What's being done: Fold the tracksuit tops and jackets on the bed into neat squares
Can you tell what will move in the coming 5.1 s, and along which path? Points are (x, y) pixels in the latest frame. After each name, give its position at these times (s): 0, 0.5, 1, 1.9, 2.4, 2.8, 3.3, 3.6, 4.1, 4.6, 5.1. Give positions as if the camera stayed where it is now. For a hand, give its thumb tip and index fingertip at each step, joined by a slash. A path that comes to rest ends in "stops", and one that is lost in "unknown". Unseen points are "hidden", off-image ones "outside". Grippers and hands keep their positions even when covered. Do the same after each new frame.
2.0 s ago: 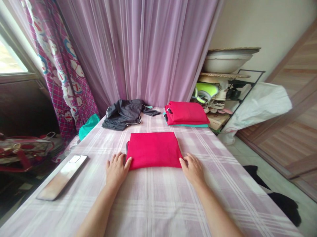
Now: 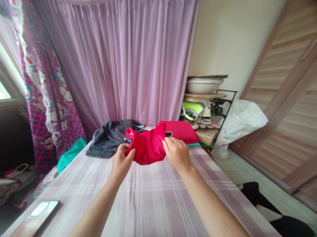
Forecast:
folded red tracksuit top: (147, 146) (176, 126) stops
dark grey jacket with mint panels: (111, 137) (111, 137) (111, 137) (115, 136) (127, 151) (129, 154) (133, 158) (139, 159) (143, 162) (143, 149) (128, 165)
left hand: (134, 148)/(131, 147) (165, 134)/(162, 131) (145, 152)/(146, 148) (115, 153)/(116, 154) (149, 168)/(151, 171) (112, 178)/(118, 172) (130, 188)/(131, 187) (117, 174)/(121, 157) (113, 166)/(117, 165) (91, 114)/(91, 113) (110, 161)/(107, 146)
right hand: (165, 140)/(165, 142) (191, 128)/(195, 124) (176, 137)/(174, 129) (167, 166)/(163, 165) (172, 171)/(169, 169) (151, 194)/(148, 181) (148, 192)/(142, 183) (171, 189)/(164, 183) (181, 174)/(179, 173) (180, 130)/(177, 128) (176, 165)/(177, 163)

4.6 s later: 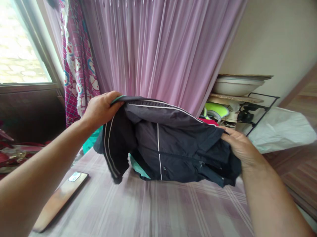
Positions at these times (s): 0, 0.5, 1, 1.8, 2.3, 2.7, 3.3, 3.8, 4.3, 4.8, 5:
dark grey jacket with mint panels: (166, 145) (144, 156) (146, 157) (180, 157) (178, 156) (177, 157) (163, 171) (158, 173) (160, 170) (161, 171) (157, 172)
left hand: (124, 103)/(122, 103) (128, 149)/(126, 136) (117, 148)/(113, 143) (135, 144)/(131, 137) (139, 150)/(140, 149) (133, 131)/(133, 133) (114, 159)/(113, 163) (127, 166)/(127, 166) (143, 121)/(141, 112) (131, 134)/(128, 133) (131, 124)/(126, 115)
right hand: (209, 132)/(204, 129) (193, 166)/(193, 165) (184, 173)/(183, 165) (225, 180)/(231, 173) (187, 188)/(184, 181) (193, 167)/(188, 170) (193, 189)/(189, 186) (183, 163)/(179, 160) (197, 169)/(194, 168) (216, 179)/(218, 175) (219, 182)/(225, 179)

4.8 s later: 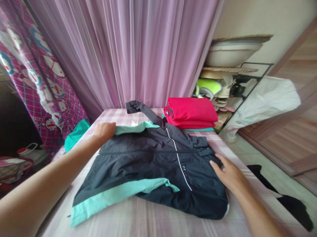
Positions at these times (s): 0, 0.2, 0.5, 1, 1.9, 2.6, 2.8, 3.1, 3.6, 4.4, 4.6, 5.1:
dark grey jacket with mint panels: (154, 165) (150, 163) (152, 163) (154, 165) (158, 154) (157, 159) (158, 160) (154, 166) (160, 172) (150, 174) (152, 177) (146, 170)
left hand: (114, 127)/(112, 128) (112, 117)/(104, 106) (99, 161)/(94, 160) (104, 173)/(101, 169) (119, 171)/(116, 169) (100, 176)/(112, 170) (99, 178)/(110, 173) (106, 182)/(113, 171) (92, 200)/(106, 197) (102, 197)/(107, 194) (127, 153)/(127, 146) (130, 150)/(127, 143)
right hand: (211, 160)/(213, 155) (214, 163)/(219, 157) (212, 170)/(215, 158) (210, 180)/(206, 175) (153, 188)/(152, 177) (214, 146)/(208, 145) (212, 151)/(208, 145) (194, 189)/(186, 173) (218, 194)/(228, 196) (201, 148)/(204, 145) (172, 144)/(169, 138) (155, 137)/(155, 131)

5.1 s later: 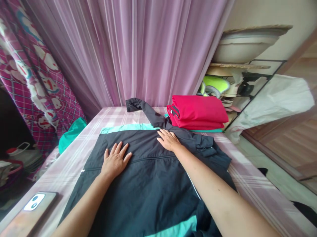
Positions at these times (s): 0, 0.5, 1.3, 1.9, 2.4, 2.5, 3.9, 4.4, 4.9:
dark grey jacket with mint panels: (148, 172) (148, 172) (148, 172) (148, 172) (148, 172) (148, 172) (165, 209) (156, 159) (154, 161)
left hand: (131, 153)/(128, 144) (131, 153)/(128, 144) (128, 156)/(130, 151) unknown
right hand: (158, 138)/(158, 132) (159, 147)/(160, 138) (208, 167)/(200, 162) (215, 171)/(208, 165) (221, 174)/(213, 167) (225, 175)/(219, 172) outside/(304, 235) (215, 141)/(213, 136) (218, 176)/(214, 175)

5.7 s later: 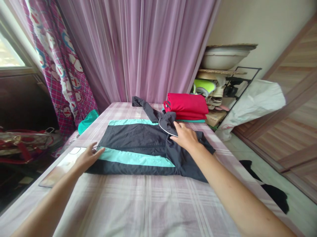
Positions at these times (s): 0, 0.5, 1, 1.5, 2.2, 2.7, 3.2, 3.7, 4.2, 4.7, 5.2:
left hand: (104, 147)/(97, 143) (99, 149)/(97, 149) (99, 149)/(94, 145) (97, 149)/(94, 142) (99, 156)/(95, 147) (142, 169)/(145, 159) (116, 163)/(119, 152) (116, 158)/(115, 148) (153, 167)/(156, 162) (146, 122)/(148, 121) (134, 108)/(135, 108)
right hand: (173, 137)/(174, 124) (168, 102)/(166, 102) (194, 138)/(196, 140) (206, 148)/(203, 143) (196, 157)/(192, 149) (169, 162)/(170, 151) (185, 162)/(186, 153) (184, 159)/(188, 151) (178, 148)/(176, 142) (192, 149)/(189, 141) (200, 162)/(194, 158)

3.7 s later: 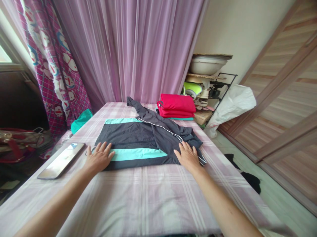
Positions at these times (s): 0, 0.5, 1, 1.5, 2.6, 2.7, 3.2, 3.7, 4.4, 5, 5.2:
left hand: (114, 151)/(112, 144) (149, 157)/(151, 153) (141, 120)/(143, 119) (130, 105)/(131, 105) (111, 145)/(114, 143) (121, 142)/(122, 138) (129, 147)/(126, 139) stops
right hand: (176, 150)/(179, 144) (170, 141)/(169, 137) (183, 141)/(180, 135) (189, 152)/(185, 149) (173, 137)/(168, 133) (149, 132)/(146, 127) (146, 145)/(147, 138) (179, 150)/(179, 144) (144, 144)/(145, 137) (183, 146)/(182, 142) (190, 136)/(190, 135)

